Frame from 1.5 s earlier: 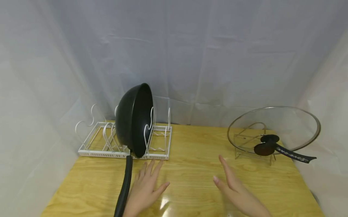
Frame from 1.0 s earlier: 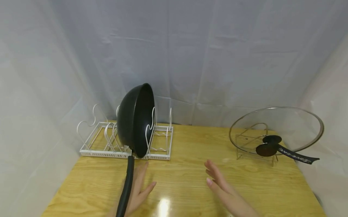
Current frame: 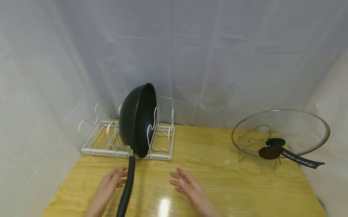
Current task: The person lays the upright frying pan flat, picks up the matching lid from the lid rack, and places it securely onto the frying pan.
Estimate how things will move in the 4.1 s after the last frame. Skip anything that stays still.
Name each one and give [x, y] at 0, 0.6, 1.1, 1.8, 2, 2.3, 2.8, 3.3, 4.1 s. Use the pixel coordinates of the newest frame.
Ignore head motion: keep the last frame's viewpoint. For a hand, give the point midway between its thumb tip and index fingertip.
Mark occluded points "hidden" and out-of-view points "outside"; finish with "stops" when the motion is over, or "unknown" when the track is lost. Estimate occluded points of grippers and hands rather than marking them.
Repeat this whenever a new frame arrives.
left hand: [122, 166] [123, 162] [127, 164] [128, 162] [130, 159] [131, 158] [134, 162] [137, 164] [139, 162]
right hand: [173, 172] [153, 180] [137, 186] [123, 186] [121, 186] [119, 192] [116, 195] [119, 197] [122, 202]

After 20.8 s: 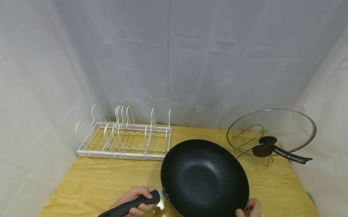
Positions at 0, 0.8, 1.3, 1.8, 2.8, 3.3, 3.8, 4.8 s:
left hand: [150, 195] [148, 193] [148, 194] [146, 195] [147, 198] [152, 202] [153, 210] [142, 173]
right hand: [236, 206] [233, 205] [231, 205] [227, 210] [227, 209] [228, 211] [229, 209] [248, 180]

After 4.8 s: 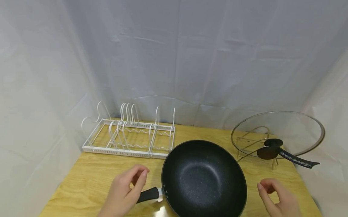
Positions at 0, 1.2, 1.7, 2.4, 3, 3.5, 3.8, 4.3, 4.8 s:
left hand: [146, 172] [203, 154] [225, 154] [237, 149] [243, 153] [249, 152] [250, 151] stops
right hand: [252, 182] [281, 157] [277, 152] [277, 153] [277, 154] [275, 158] [275, 157] [275, 154] [280, 152]

